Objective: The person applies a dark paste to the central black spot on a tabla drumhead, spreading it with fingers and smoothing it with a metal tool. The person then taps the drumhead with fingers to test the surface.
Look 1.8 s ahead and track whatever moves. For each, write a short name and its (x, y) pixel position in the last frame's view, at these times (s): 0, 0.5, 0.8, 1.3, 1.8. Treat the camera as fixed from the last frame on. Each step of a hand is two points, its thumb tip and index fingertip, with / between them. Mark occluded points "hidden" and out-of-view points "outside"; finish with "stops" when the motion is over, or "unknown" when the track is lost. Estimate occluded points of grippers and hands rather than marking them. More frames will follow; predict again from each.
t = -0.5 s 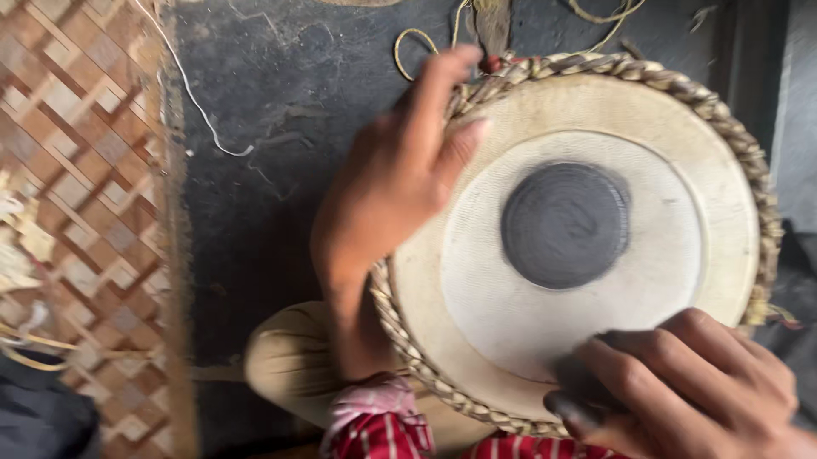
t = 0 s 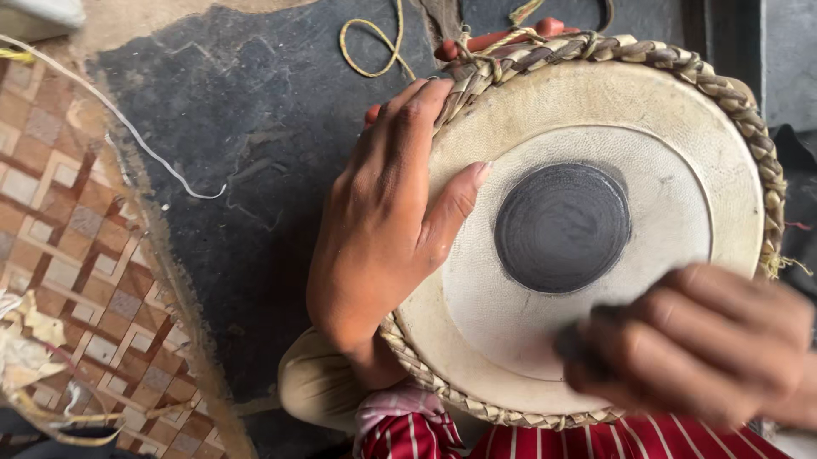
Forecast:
dark polishing stone: (590, 342) (595, 280) (686, 177) (590, 294) (667, 127)
right hand: (583, 316)/(597, 305) (590, 257)/(587, 240) (640, 170)/(656, 174) (587, 238)/(621, 229) (611, 173)/(639, 177)

